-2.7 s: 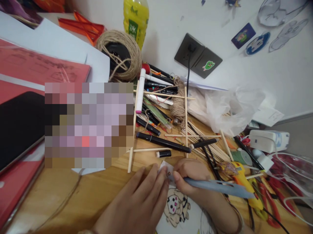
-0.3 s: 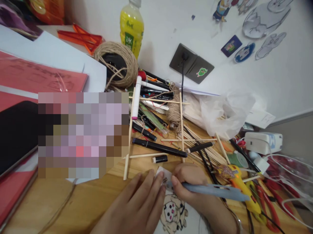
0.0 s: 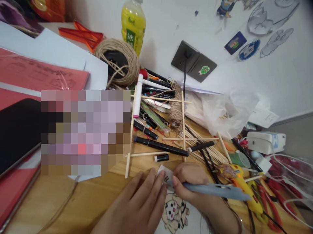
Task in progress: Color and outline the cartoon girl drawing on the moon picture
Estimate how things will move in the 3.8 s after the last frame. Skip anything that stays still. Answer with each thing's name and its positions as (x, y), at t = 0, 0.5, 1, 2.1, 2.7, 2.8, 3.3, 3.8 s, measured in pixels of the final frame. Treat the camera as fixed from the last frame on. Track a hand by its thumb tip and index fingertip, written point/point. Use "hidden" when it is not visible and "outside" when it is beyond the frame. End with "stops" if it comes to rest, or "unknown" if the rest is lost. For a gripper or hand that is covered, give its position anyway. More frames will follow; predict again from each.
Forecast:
light blue pen: (214, 190) (215, 190) (215, 188) (217, 189) (217, 189) (217, 188) (218, 188) (265, 206)
girl and moon drawing: (173, 211) (173, 211) (173, 211) (173, 211) (174, 212) (174, 212) (172, 211) (177, 204)
left hand: (164, 211)/(168, 187) (165, 214)/(168, 187) (165, 215)/(169, 188) (165, 211)/(168, 186) (164, 212)/(168, 187) (164, 212)/(168, 186) (163, 213)/(167, 187) (152, 204)/(169, 192)
right hand: (172, 174)/(183, 194) (173, 174)/(186, 194) (173, 173)/(187, 194) (174, 173)/(188, 192) (174, 172)/(187, 193) (174, 172)/(187, 193) (175, 171)/(189, 191) (207, 169)/(210, 182)

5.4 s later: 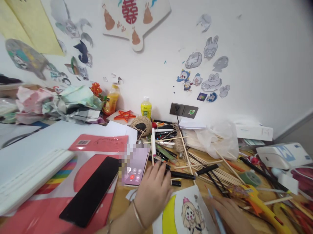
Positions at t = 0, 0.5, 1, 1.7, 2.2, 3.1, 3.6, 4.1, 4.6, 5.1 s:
light blue pen: (217, 215) (235, 223) (213, 224) (181, 166) (176, 167) stops
girl and moon drawing: (185, 215) (186, 220) (187, 219) (189, 218) (189, 216) (188, 217) (191, 215) (193, 213) (197, 218) (194, 232)
square wooden stick frame: (171, 155) (171, 155) (171, 155) (171, 155) (171, 155) (171, 155) (170, 160) (177, 155) (201, 135) (227, 155)
left hand: (170, 186)/(169, 175) (167, 205)/(169, 201) (166, 201)/(174, 196) (169, 204)/(173, 212) (167, 204)/(173, 210) (172, 201)/(172, 211) (165, 202)/(169, 208) (173, 200)/(173, 209) (175, 210)/(177, 213) (172, 199)/(178, 202)
right hand: (217, 216)/(204, 198) (220, 203)/(216, 192) (221, 207)/(210, 201) (194, 169)/(193, 171) (203, 186)/(199, 185) (205, 200)/(195, 194) (192, 163)/(188, 159) (200, 156)/(198, 160) (229, 145)/(228, 147) (250, 178)/(250, 179)

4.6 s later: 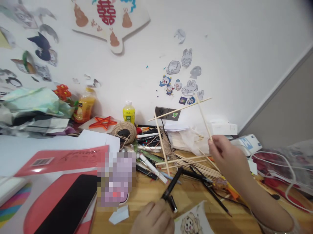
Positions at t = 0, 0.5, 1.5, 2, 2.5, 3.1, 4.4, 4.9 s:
girl and moon drawing: (190, 222) outside stops
square wooden stick frame: (186, 136) (209, 153) hidden hidden (188, 232) stops
black marker: (194, 171) (194, 171) (194, 171) (194, 171) (194, 171) (187, 172) (197, 200) outside
black marker cap: (173, 205) (173, 205) (160, 198) (154, 195) (163, 210) (163, 199) (166, 208) (168, 215)
left hand: (168, 220)/(169, 223) (164, 209)/(170, 210) (156, 204)/(168, 200) (155, 198)/(153, 190) (164, 207)/(161, 208) (163, 199)/(167, 198) (167, 212)/(172, 206) outside
right hand: (210, 143)/(209, 145) (229, 170)/(228, 171) unknown

